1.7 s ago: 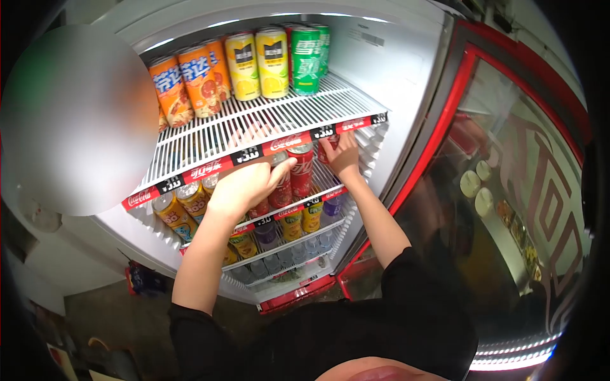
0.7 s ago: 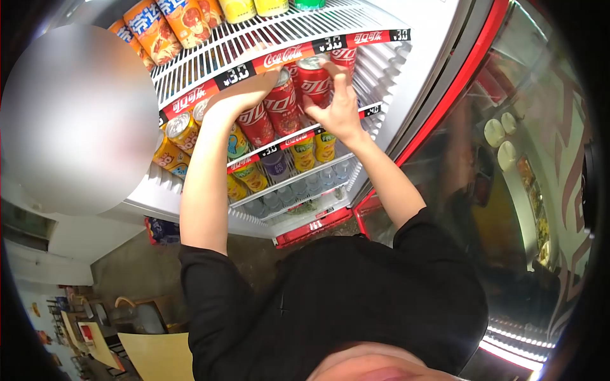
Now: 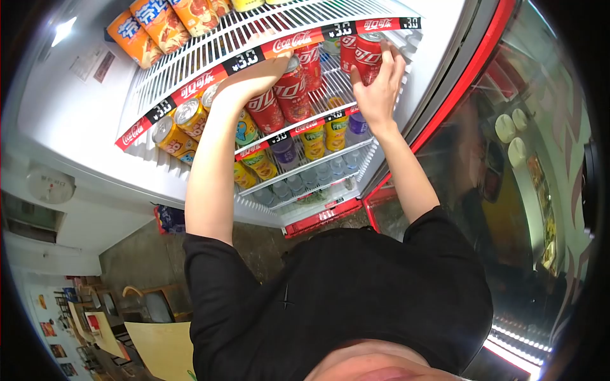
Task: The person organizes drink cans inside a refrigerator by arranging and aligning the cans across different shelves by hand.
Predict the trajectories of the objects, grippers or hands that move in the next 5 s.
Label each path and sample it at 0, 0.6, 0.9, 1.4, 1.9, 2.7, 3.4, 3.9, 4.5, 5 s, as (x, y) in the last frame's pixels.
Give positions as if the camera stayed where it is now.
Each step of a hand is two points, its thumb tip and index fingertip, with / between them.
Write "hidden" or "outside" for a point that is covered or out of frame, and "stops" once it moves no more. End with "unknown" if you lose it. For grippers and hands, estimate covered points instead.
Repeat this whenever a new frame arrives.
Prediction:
red Coca-Cola can: (292, 92) (292, 92) (292, 92) (292, 92) (288, 87) (284, 84) (290, 84) (300, 80) (317, 74) (318, 65)
left hand: (289, 54)/(280, 54) (260, 60)/(252, 44) (253, 71)/(244, 66) (263, 66)/(250, 59) (262, 70)/(249, 72) (257, 70)/(247, 68) (262, 72)/(247, 72) (257, 73)/(245, 51) (258, 74)/(245, 52) (242, 67)/(241, 59)
right hand: (358, 66)/(382, 44) (300, 56)/(309, 39) (303, 44)/(311, 41) (293, 69)/(301, 55) (275, 82)/(281, 53) (266, 71)/(269, 40) (274, 70)/(284, 46) (285, 66)/(290, 38) (301, 54)/(317, 45) (260, 102)/(260, 72)

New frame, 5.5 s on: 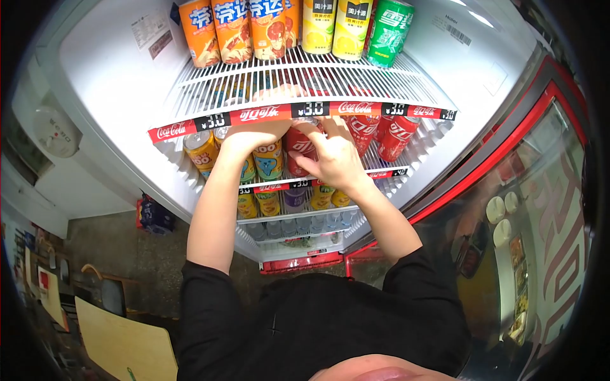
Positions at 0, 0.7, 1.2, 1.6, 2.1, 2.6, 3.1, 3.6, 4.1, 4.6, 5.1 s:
red Coca-Cola can: (301, 149) (324, 138) (334, 132) (334, 129) hidden hidden hidden hidden hidden hidden hidden
red Coca-Cola can: hidden (297, 136) (307, 141) (313, 142) (308, 142) (308, 140) (318, 142) (329, 141) (334, 147) stops
left hand: (295, 108)/(293, 97) (290, 108)/(293, 91) (311, 117)/(300, 105) (313, 118)/(303, 97) (291, 111)/(295, 86) (280, 106)/(284, 93) (262, 112)/(259, 86) (258, 109)/(254, 84) (256, 111)/(255, 89) (261, 114)/(258, 88) (258, 111)/(258, 83)
right hand: (297, 156)/(297, 123) (321, 136)/(333, 114) (336, 122)/(345, 108) (341, 106)/(349, 101) (299, 141)/(306, 118) (304, 132)/(306, 118) (314, 132)/(317, 121) (312, 131)/(326, 118) (286, 121)/(301, 111) (287, 117)/(288, 102) (279, 112)/(277, 83)

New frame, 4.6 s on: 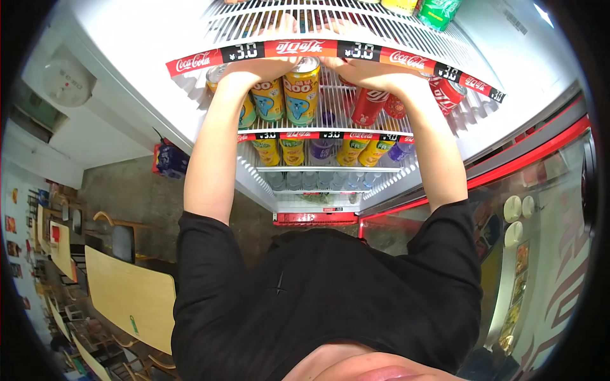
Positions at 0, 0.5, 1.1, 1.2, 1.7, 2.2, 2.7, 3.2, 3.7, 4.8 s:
left hand: (297, 54)/(296, 28) (293, 52)/(296, 23) (292, 62)/(273, 28) (297, 64)/(277, 30) (307, 91)/(287, 74) (312, 95)/(295, 82) unknown
right hand: (328, 60)/(329, 45) (318, 54)/(318, 25) unknown

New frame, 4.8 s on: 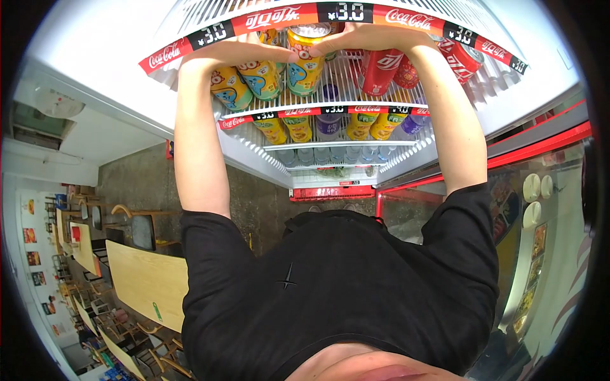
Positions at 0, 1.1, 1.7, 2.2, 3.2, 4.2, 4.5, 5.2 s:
yellow Qoo can: hidden (329, 58) hidden hidden hidden (342, 59) stops

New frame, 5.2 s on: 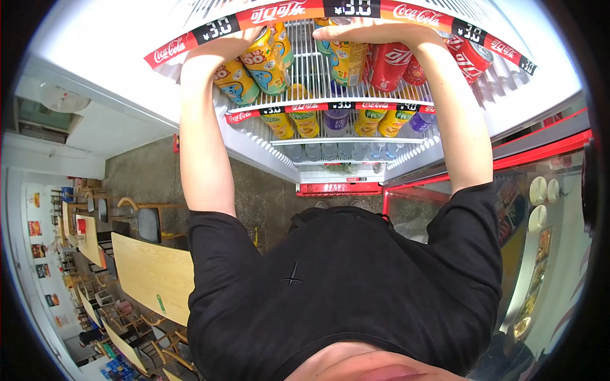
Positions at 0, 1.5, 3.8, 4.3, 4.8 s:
yellow Qoo can: (282, 46) (289, 42) hidden (294, 41) (294, 41)
right hand: (311, 21)/(329, 2) (324, 33)/(332, 14) stops

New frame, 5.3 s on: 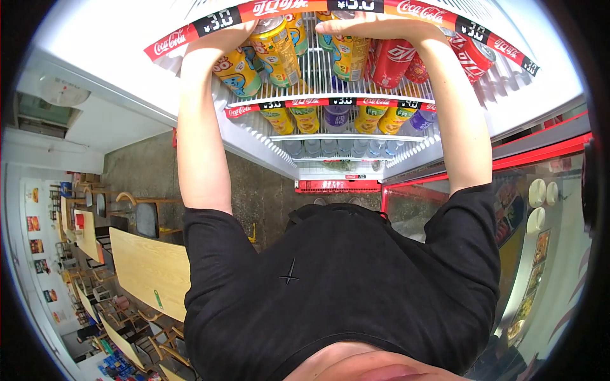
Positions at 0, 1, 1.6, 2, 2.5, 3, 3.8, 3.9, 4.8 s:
right hand: (326, 26)/(333, 1) (326, 25)/(334, 4) (323, 26)/outside (323, 27)/outside (325, 29)/(331, 8) (325, 29)/(333, 9) (326, 30)/outside (326, 30)/outside (327, 32)/outside

